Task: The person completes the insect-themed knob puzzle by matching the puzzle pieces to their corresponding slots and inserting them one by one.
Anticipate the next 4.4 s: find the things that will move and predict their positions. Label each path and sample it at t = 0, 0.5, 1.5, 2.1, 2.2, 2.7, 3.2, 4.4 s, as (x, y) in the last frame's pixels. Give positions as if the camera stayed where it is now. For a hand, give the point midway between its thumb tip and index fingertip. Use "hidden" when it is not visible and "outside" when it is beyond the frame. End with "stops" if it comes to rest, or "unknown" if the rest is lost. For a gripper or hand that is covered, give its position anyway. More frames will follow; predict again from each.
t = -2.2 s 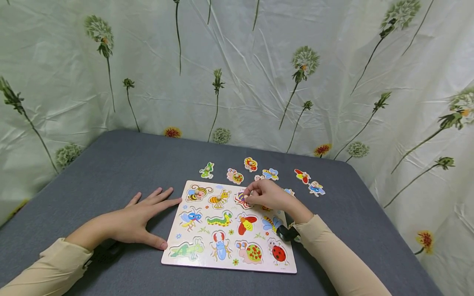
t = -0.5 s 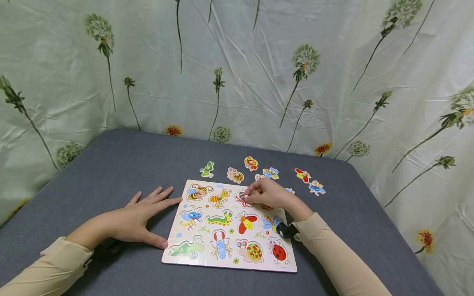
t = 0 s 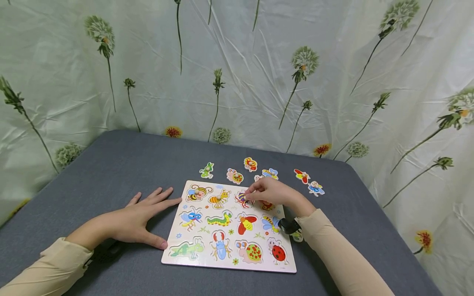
right hand: (244, 200) (246, 184) (250, 164) (247, 168) stops

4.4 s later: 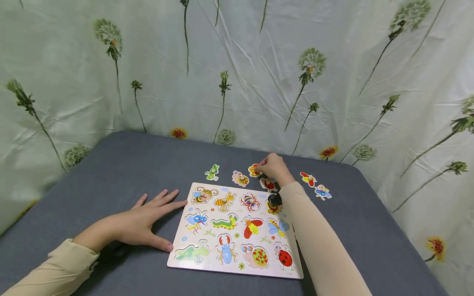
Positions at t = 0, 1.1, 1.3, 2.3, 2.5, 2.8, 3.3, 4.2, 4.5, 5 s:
yellow and red beetle puzzle piece: (256, 170) (254, 167) (255, 168) (264, 183) (265, 185) (270, 194) (273, 202) stops
right hand: (255, 172) (254, 168) (255, 169) (264, 184) (266, 187) (270, 197) (274, 204) (274, 208) stops

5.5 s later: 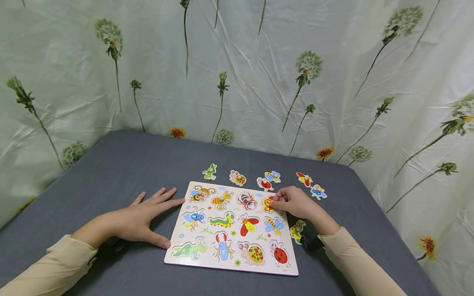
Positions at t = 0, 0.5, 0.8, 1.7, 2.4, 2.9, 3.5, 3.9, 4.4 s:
right hand: (270, 206) (283, 197) (297, 190) (317, 192) (321, 194) stops

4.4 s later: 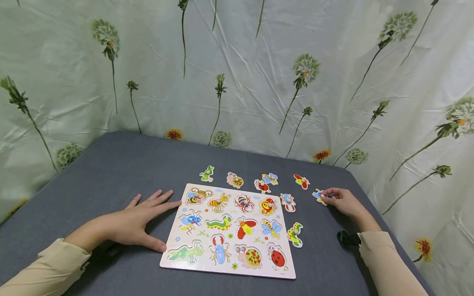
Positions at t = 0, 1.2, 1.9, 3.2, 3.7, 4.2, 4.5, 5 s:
blue mosquito puzzle piece: (321, 197) (301, 194) (283, 195) (242, 204) (230, 205) (227, 202) (224, 203) (217, 206)
right hand: (320, 199) (301, 195) (282, 197) (243, 205) (230, 207) (226, 205) (222, 205) (217, 207)

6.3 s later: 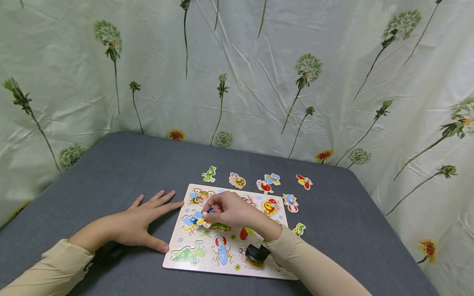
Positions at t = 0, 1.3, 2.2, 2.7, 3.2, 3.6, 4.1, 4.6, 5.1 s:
blue mosquito puzzle piece: (203, 218) (192, 222) stops
right hand: (201, 219) (189, 225) (189, 226) (191, 223) (214, 214) (239, 210) (271, 216) (291, 224) (295, 229)

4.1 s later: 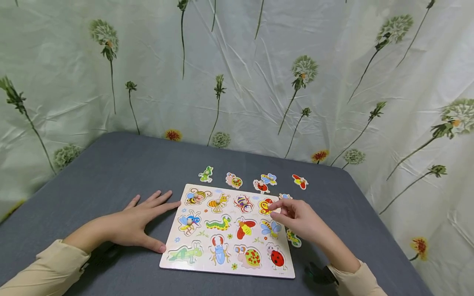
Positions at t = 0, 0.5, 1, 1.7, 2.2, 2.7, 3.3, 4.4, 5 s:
green caterpillar puzzle piece: (293, 238) (293, 238) (293, 238) (295, 235) (300, 233) (301, 232) (300, 229) (300, 228) (294, 221)
right hand: (268, 215) (287, 224) (291, 228) (292, 235) (295, 234) (296, 234) (297, 232) (297, 229) (293, 222)

